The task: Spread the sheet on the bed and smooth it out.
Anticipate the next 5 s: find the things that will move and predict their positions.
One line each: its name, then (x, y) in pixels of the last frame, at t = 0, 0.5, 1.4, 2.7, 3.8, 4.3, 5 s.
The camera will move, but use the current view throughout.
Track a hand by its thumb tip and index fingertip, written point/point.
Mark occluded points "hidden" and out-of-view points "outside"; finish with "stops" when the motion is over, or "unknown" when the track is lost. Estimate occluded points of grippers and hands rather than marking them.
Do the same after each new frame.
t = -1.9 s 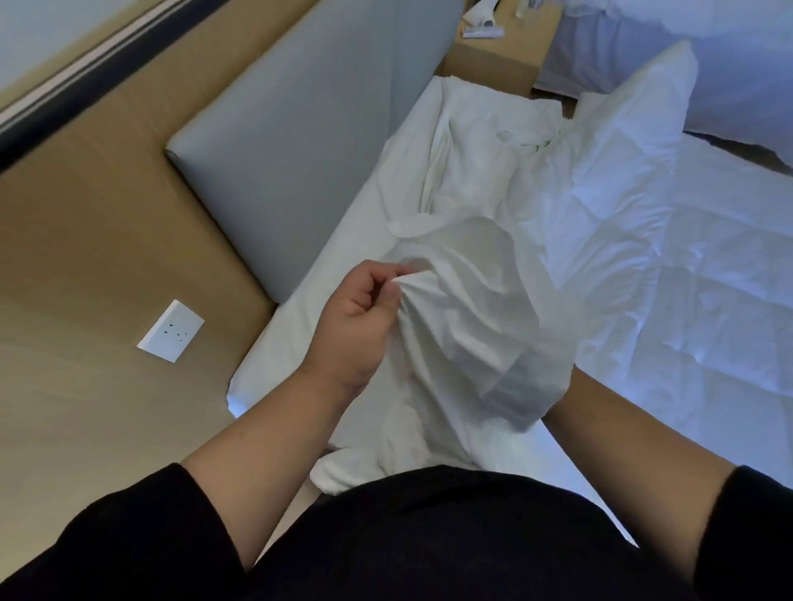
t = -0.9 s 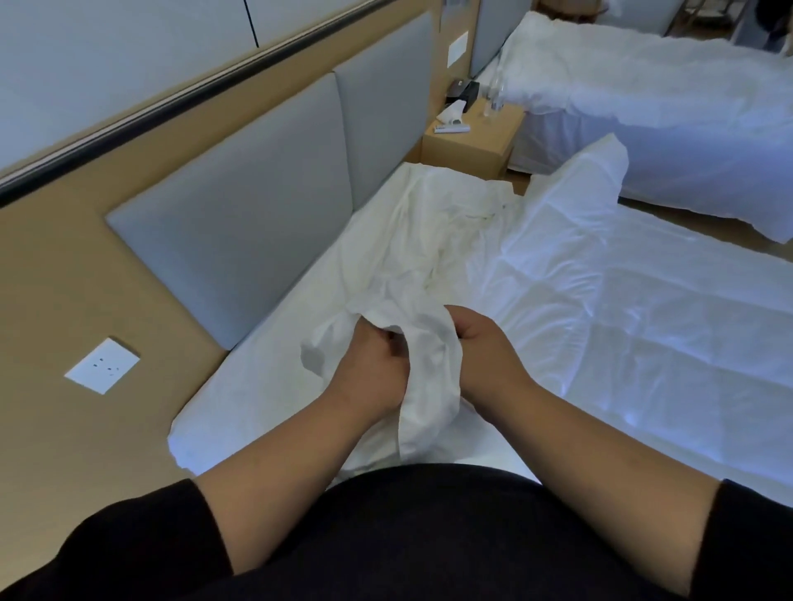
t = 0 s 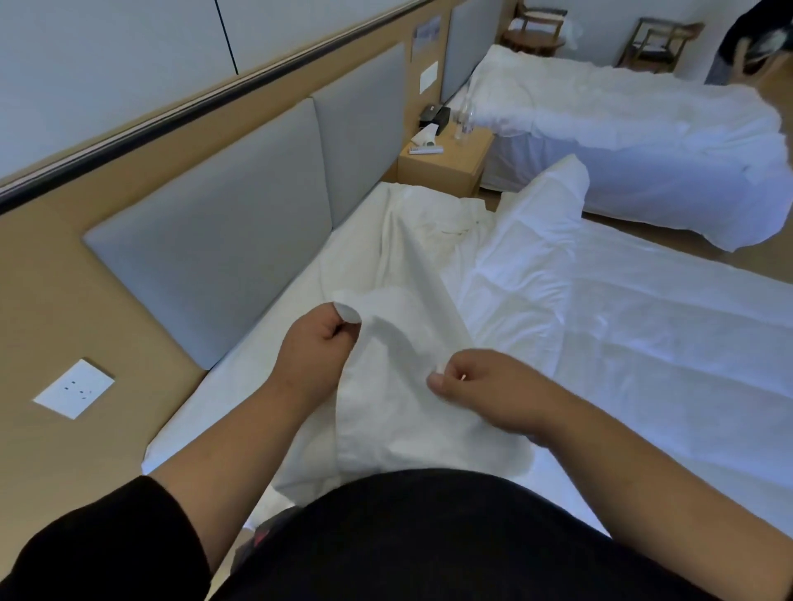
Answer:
white sheet (duvet cover): (403, 366) (376, 340) (354, 351) (351, 353) (325, 318) (336, 345) (327, 335)
left hand: (354, 324)/(370, 329) (379, 397)/(435, 385) (272, 301)/(284, 321) (322, 333)/(318, 312) (329, 252)/(331, 254) (348, 310)/(360, 312) (338, 281)/(341, 286)
right hand: (430, 374)/(462, 400) (381, 364)/(393, 377) (417, 338)/(417, 353) (369, 314)/(359, 313) (405, 353)/(391, 351) (366, 354)/(359, 339) (358, 344)/(352, 354)

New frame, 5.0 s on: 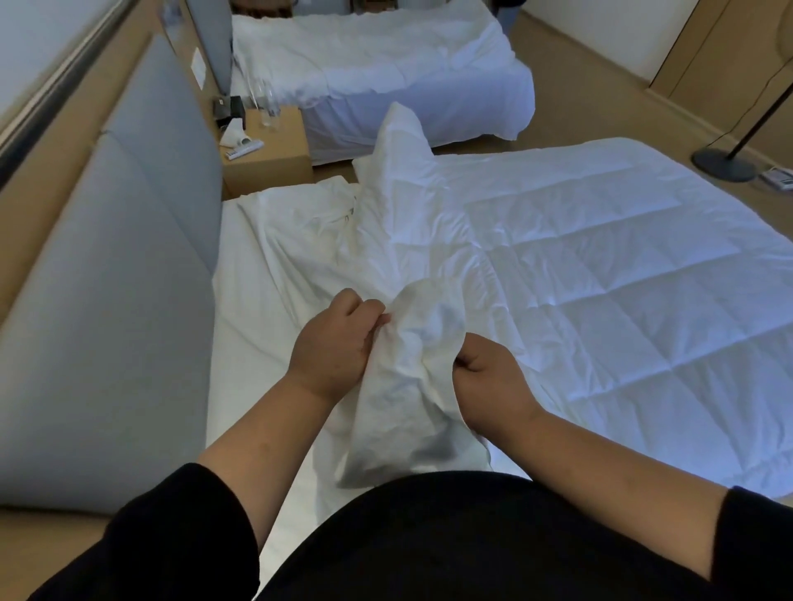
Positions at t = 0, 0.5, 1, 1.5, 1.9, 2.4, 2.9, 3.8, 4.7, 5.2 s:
white sheet (duvet cover): (403, 372) (418, 365) (395, 375) (384, 377) (373, 366) (360, 373) (362, 408) (454, 374) (489, 413) (514, 419)
left hand: (381, 313)/(372, 318) (379, 340)/(387, 348) (375, 358)/(383, 343) (391, 346)/(371, 340) (358, 328)/(332, 344) (332, 321)/(328, 328) (387, 382)/(404, 363) (401, 262)/(381, 263) (557, 390)/(521, 373) (530, 356)/(538, 364)
right hand: (442, 360)/(441, 373) (444, 350)/(442, 351) (430, 345)/(435, 352) (429, 338)/(427, 348) (418, 322)/(424, 326) (381, 407)/(393, 364) (398, 390)/(404, 391) (586, 408)/(562, 382) (592, 437)/(592, 429) (594, 445)/(587, 459)

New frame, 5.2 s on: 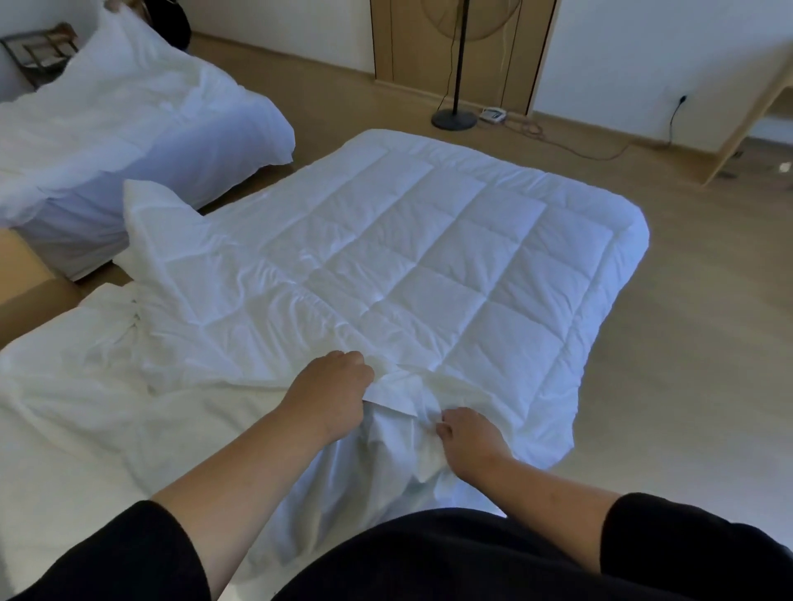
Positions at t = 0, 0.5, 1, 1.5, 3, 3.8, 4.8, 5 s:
white sheet (duvet cover): (365, 452) (349, 446) (330, 438) (302, 433) (361, 422) (401, 340) (365, 392) (357, 388)
white quilted duvet: (421, 266) (421, 266) (421, 266) (421, 264) (444, 254) (461, 202) (391, 240) (388, 242)
left hand: (344, 391)/(353, 394) (339, 363)/(330, 357) (348, 342)/(295, 364) (297, 329)/(245, 349) (377, 379)/(348, 382) (310, 314)/(283, 329) (288, 382)/(269, 395) (290, 383)/(269, 393)
right hand: (443, 422)/(444, 437) (415, 413)/(443, 410) (416, 371)/(431, 352) (396, 427)/(399, 409) (442, 397)/(427, 388) (500, 265)/(510, 255) (448, 346)/(438, 343) (452, 321)/(446, 327)

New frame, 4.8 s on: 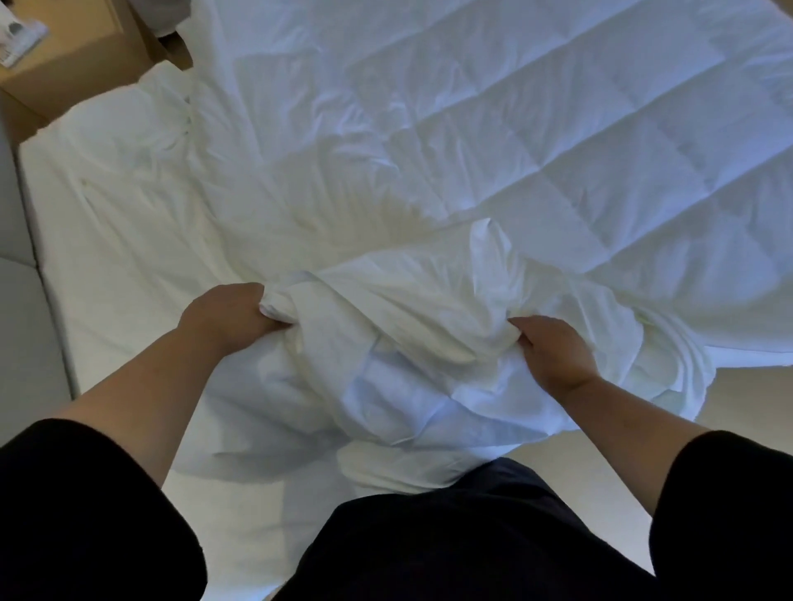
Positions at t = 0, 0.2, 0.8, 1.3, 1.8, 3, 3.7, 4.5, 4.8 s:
white sheet (duvet cover): (390, 353) (388, 349) (416, 342) (452, 359) (451, 347) (481, 288) (472, 311) (493, 357) (510, 320)
white quilted duvet: (520, 136) (508, 139) (563, 138) (626, 138) (670, 187) (763, 70) (688, 89) (704, 144) outside
left hand: (299, 313)/(278, 311) (299, 317)/(279, 309) (286, 340)/(261, 315) (473, 371)/(486, 291) (555, 391)/(557, 323) (429, 234)/(447, 224) (466, 264)/(475, 213) (557, 302)/(551, 280) (685, 259)/(663, 253)
right hand: (523, 335)/(512, 320) (547, 314)/(534, 309) (628, 297)/(638, 313) (627, 381)/(653, 336) (653, 384)/(679, 348) outside (743, 319)/(731, 316) (701, 313)/(714, 326) (785, 269)/(787, 284)

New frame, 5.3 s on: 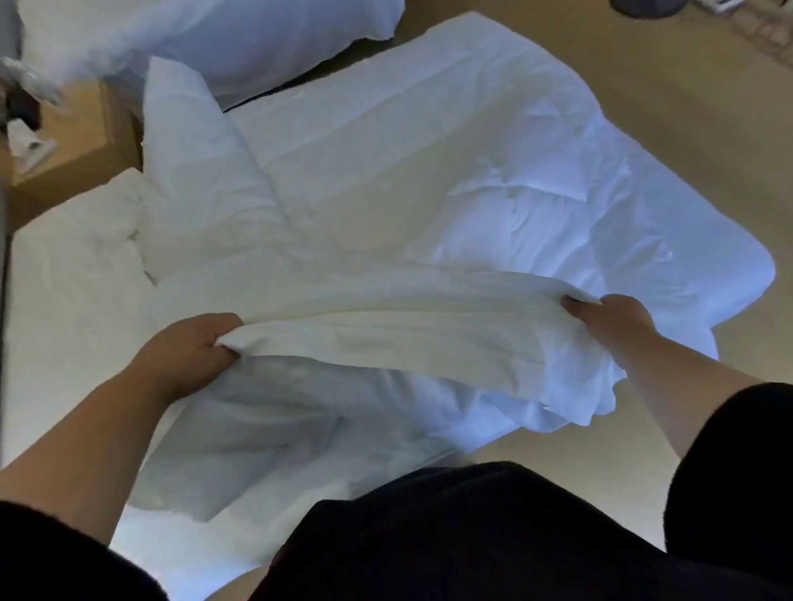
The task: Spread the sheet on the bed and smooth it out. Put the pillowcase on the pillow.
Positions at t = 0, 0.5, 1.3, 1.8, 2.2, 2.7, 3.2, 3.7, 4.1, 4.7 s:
white sheet (duvet cover): (365, 366) (386, 372) (392, 339) (198, 35) stops
white quilted duvet: (421, 180) (429, 193) (407, 175) (378, 178) stops
left hand: (241, 340)/(240, 351) (329, 415)/(307, 368) (291, 304)/(288, 297) (417, 338)/(410, 333) (621, 344)/(600, 332) outside outside outside outside outside
right hand: (565, 298)/(586, 323) (573, 339)/(590, 351) (579, 284)/(607, 297) (563, 327)/(578, 313) (759, 376)/(756, 360) outside outside outside outside outside

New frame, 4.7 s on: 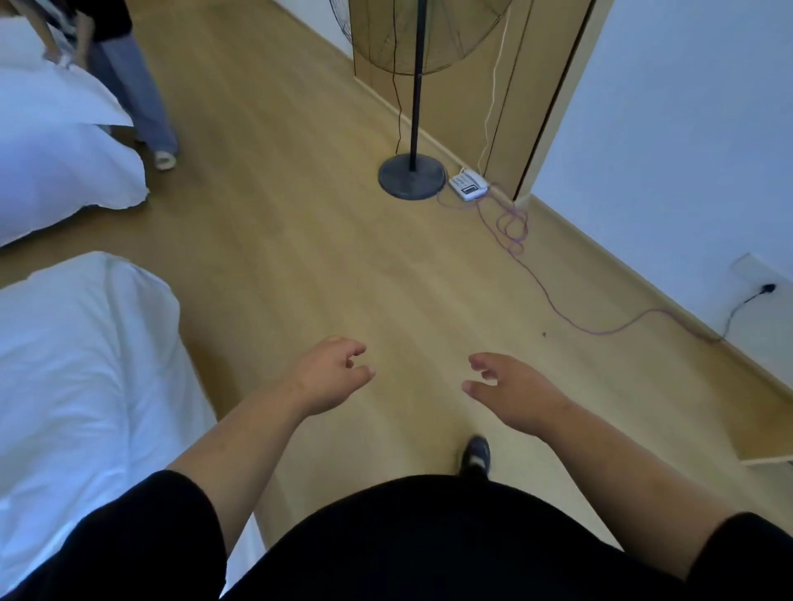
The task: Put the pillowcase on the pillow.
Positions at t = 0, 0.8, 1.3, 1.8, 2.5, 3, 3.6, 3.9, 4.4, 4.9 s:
left hand: (374, 367)/(364, 348) (236, 211)/(217, 216) (117, 172)/(103, 179) (38, 126)/(22, 140) outside outside outside outside outside outside
right hand: (463, 380)/(468, 356) (285, 177)/(280, 174) (167, 145)/(163, 145) (75, 100)/(68, 108) outside outside outside outside outside outside

